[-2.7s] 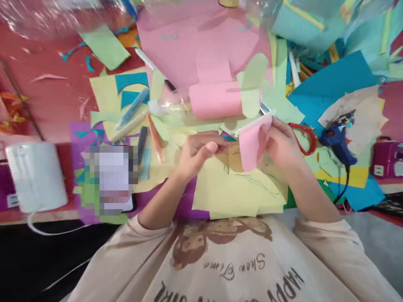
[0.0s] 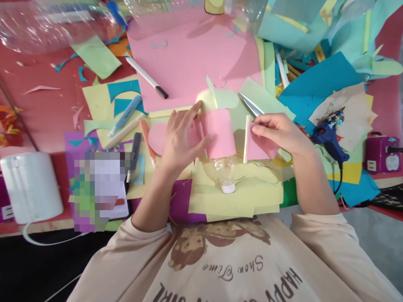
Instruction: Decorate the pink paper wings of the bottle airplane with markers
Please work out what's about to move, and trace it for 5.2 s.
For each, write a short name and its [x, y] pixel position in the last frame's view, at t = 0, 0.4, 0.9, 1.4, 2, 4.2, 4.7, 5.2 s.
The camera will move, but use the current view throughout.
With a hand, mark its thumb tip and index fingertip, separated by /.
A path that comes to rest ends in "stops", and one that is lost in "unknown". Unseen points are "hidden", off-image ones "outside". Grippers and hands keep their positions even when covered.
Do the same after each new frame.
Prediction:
plastic bottle airplane with pink body: [220, 138] [226, 146] [227, 146] [228, 145] [227, 146] stops
pink paper wing: [263, 145] [264, 147] [259, 145] [256, 143] [255, 144] hidden [278, 139] [260, 149]
left hand: [215, 135]/[201, 104] [224, 144]/[210, 110] [224, 144]/[211, 109] [225, 147]/[211, 109] [225, 146]/[211, 110] [222, 142]/[214, 116] stops
right hand: [251, 128]/[252, 136] [251, 131]/[253, 138] [246, 127]/[245, 136] [243, 127]/[243, 134] [243, 127]/[242, 134] unknown

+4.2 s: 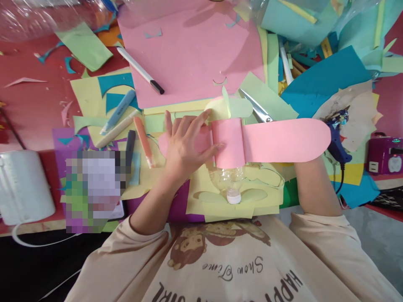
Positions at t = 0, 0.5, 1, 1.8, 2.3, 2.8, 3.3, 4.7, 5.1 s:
plastic bottle airplane with pink body: [229, 148] [229, 148] [230, 148] [230, 148] [229, 148] [230, 147] [230, 147] [230, 139] [226, 134]
pink paper wing: hidden [281, 140] [261, 149] [261, 150] [260, 150] [260, 150] [266, 147] [268, 149] [270, 133]
left hand: [221, 141]/[213, 114] [222, 142]/[215, 115] [224, 143]/[215, 115] [223, 143]/[215, 117] [224, 143]/[214, 116] [215, 139]/[210, 113] [209, 170]/[218, 177] [212, 137]/[211, 156] [207, 132]/[207, 150]

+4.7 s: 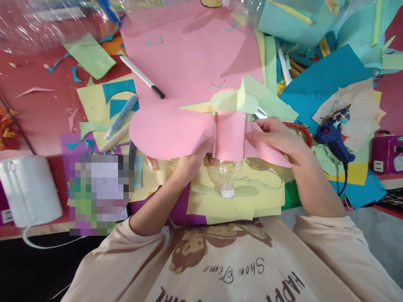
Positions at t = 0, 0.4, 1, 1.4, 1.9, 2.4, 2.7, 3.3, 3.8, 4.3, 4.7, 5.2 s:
plastic bottle airplane with pink body: [230, 141] [225, 135] [213, 122] [219, 128] [222, 131] [222, 132] [222, 131] [202, 43] stops
pink paper wing: [268, 149] [270, 134] [260, 109] [276, 115] [282, 120] [280, 120] [281, 121] [252, 47] stops
left hand: [212, 139]/[212, 158] [206, 134]/[207, 152] [195, 126]/[198, 139] [203, 131]/[205, 147] [205, 136]/[205, 153] [208, 134]/[205, 155] [207, 134]/[205, 154] [195, 131]/[194, 111] [219, 155]/[227, 145] [202, 141]/[212, 125] [205, 147]/[218, 145] [209, 140]/[216, 138]
right hand: [245, 136]/[245, 139] [280, 100]/[263, 126] [239, 145]/[240, 139] [237, 133]/[245, 149] [237, 134]/[255, 154] [236, 134]/[254, 152] [237, 134]/[251, 152] [243, 130]/[232, 115] [237, 140]/[227, 136] [234, 146]/[229, 130] [242, 135]/[246, 135] [230, 150]/[228, 152]

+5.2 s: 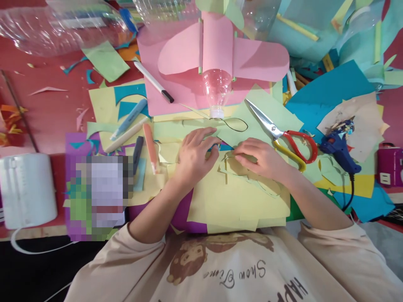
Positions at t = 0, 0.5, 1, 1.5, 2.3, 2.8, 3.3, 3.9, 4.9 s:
light green paper sheet: [257, 122] [257, 122] [251, 124] [234, 129] [219, 146] [231, 158] [244, 187] [244, 189] [242, 191]
left hand: [216, 145]/[222, 143] [223, 148]/[231, 137] [226, 154]/[239, 140] [183, 151]/[207, 138] [149, 121]/[186, 132] [190, 146]/[168, 113] [237, 200]/[245, 183] [235, 200]/[246, 186] [238, 206]/[250, 194]
right hand: [236, 156]/[233, 158] [239, 150]/[230, 134] [239, 147]/[233, 125] [258, 129]/[252, 106] [250, 137]/[248, 117] [268, 147]/[268, 131] [284, 155]/[278, 149] [248, 156]/[241, 146] [249, 182]/[240, 162]

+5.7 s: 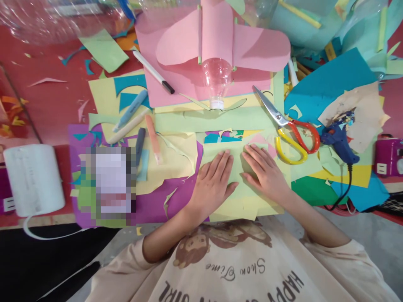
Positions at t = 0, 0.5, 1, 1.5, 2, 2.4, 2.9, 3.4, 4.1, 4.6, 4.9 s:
light green paper sheet: [241, 180] [241, 179] [241, 179] [241, 180] [242, 182] [241, 181] [241, 180] [241, 179] [243, 172] [236, 99] [231, 63]
scissors with red and yellow handles: [288, 126] [288, 126] [288, 126] [288, 126] [288, 126] [288, 126] [288, 126] [288, 126] [288, 126] [286, 127] [286, 134]
left hand: [237, 180]/[235, 155] [237, 177]/[234, 153] [239, 176]/[234, 153] [239, 176]/[234, 153] [235, 172]/[237, 155] [231, 173]/[231, 155] [214, 172]/[214, 155] [214, 171]/[215, 155] [213, 152]/[220, 150] [186, 124]/[183, 140] [194, 123]/[196, 127]
right hand: [244, 173]/[239, 152] [245, 171]/[240, 152] [245, 171]/[241, 154] [244, 170]/[241, 154] [242, 168]/[237, 156] [247, 165]/[244, 159] [264, 162]/[262, 158] [267, 160]/[264, 151] [268, 146]/[259, 141] [289, 145]/[294, 120] [288, 142]/[290, 120]

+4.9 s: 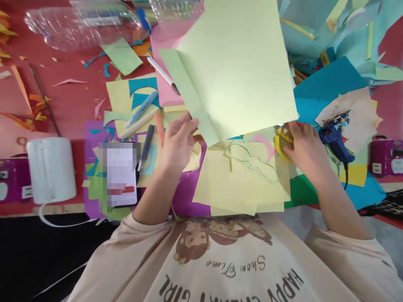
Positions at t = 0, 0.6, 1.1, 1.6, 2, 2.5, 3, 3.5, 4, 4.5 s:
light green paper sheet: [234, 67] [214, 70] [212, 70] [219, 73] [229, 79] [226, 79] [220, 81] [229, 88] stops
scissors with red and yellow handles: [285, 134] [310, 142] [292, 157] [274, 173] [269, 171] [266, 170] [263, 171] [267, 171] [264, 170] [262, 170]
left hand: [200, 120]/[202, 124] [204, 122]/[205, 116] [206, 125]/[204, 118] [210, 128]/[210, 120] [214, 131]/[217, 122] [213, 131]/[216, 121] [210, 131]/[213, 124] [216, 138]/[215, 127] [220, 142]/[218, 129] [220, 141]/[218, 128]
right hand: [287, 142]/[288, 121] [302, 155]/[297, 138] unknown

